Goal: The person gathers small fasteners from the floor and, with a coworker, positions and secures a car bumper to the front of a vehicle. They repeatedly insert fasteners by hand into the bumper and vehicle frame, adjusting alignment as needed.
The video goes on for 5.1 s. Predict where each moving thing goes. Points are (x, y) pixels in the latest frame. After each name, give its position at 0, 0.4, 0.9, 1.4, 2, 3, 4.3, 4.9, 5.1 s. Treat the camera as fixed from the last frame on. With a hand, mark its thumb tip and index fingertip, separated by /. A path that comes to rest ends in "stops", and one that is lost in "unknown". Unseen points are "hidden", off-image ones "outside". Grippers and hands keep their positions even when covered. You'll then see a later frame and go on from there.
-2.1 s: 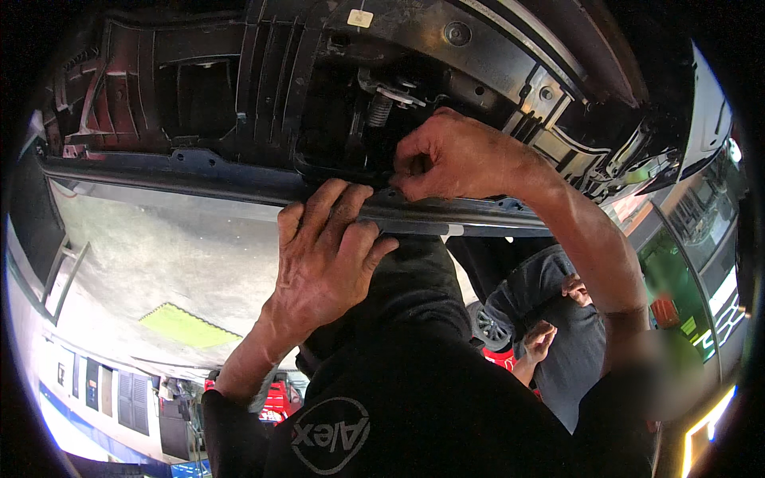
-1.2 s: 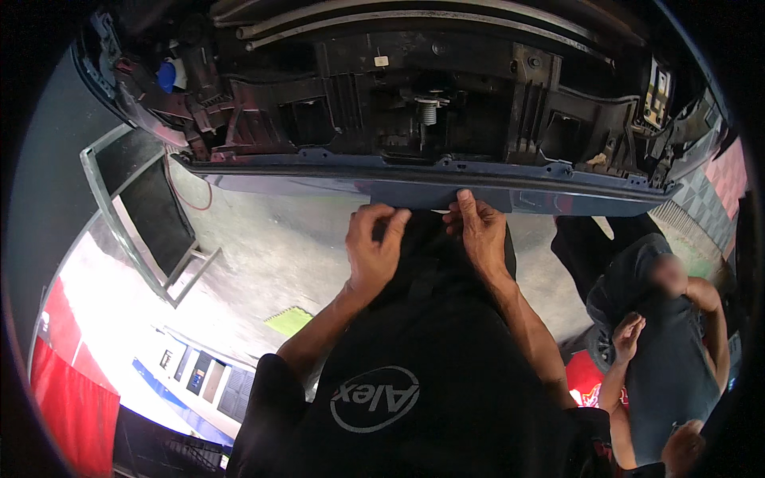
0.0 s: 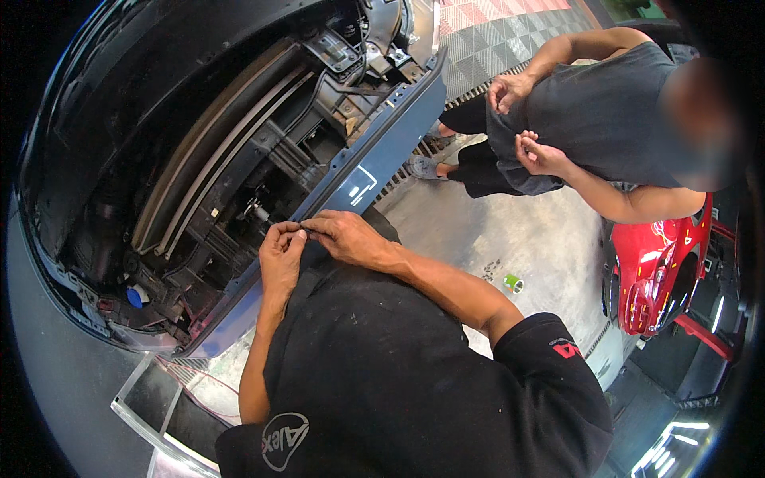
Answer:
long blue bumper trim panel: (308, 217) (308, 217) (350, 187) (338, 191) (320, 209) (314, 229) (297, 250) (301, 248) (302, 246)
left hand: (301, 233)/(297, 228) (335, 204)/(329, 199) (346, 169)/(338, 166) (321, 190)/(318, 194) (289, 239)/(287, 240) (292, 266)/(292, 267) (256, 294)/(254, 296) (232, 290)/(226, 289) (231, 289)/(227, 288)
right hand: (314, 240)/(306, 227) (350, 201)/(343, 191) (400, 113)/(398, 106) (394, 114)/(394, 108) (390, 107)/(401, 108) (395, 106)/(401, 101) (404, 105)/(401, 98) stops

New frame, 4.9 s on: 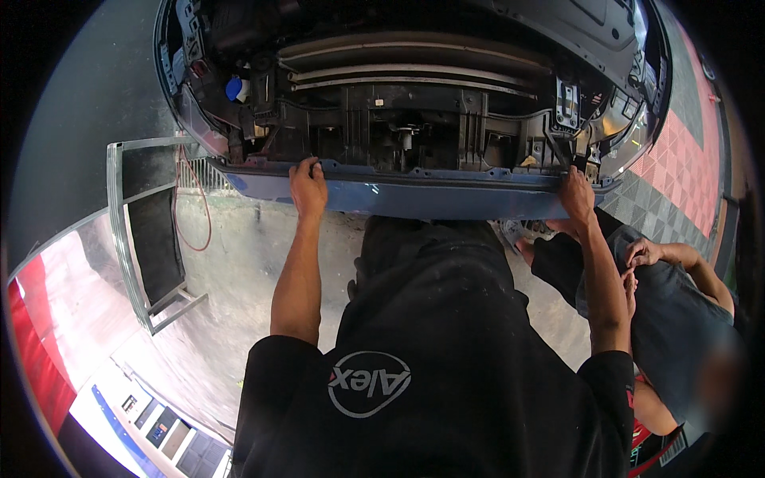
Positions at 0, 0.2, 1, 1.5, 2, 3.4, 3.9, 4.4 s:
long blue bumper trim panel: (409, 195) (411, 195) (407, 193) (410, 193) (409, 193) (424, 134) (533, 227) (533, 227)
left hand: (319, 165)/(315, 159) (318, 163)/(316, 159) (323, 159)/(322, 155) (322, 159)/(322, 156) (322, 161)/(322, 158) (314, 164)/(306, 151) (450, 308)/(446, 294) (498, 336)/(498, 327)
right hand: (566, 187)/(570, 177) (566, 184)/(570, 176) (568, 182)/(573, 180) (511, 175)/(516, 172) (514, 181)/(517, 176) (416, 306)/(421, 305) (431, 360)/(428, 353) (452, 394)/(446, 389)

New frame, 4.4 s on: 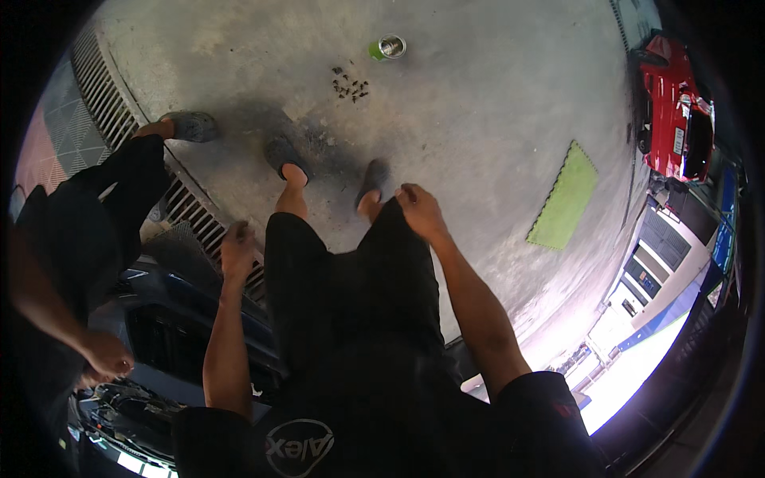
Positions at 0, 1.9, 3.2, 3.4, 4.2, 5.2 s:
small black fastener clip: hidden (378, 134) (363, 129) (361, 129) (371, 125) (354, 74)
left hand: (250, 229)/(246, 224) (375, 140)/(374, 136) (363, 131)/(361, 133) (362, 130)/(360, 132) (366, 135)/(365, 140) (360, 133)/(361, 141)
right hand: (397, 192)/(402, 188) (379, 131)/(376, 136) (366, 125)/(362, 128) (366, 126)/(361, 128) (373, 121)/(373, 125) (352, 76)/(355, 74)

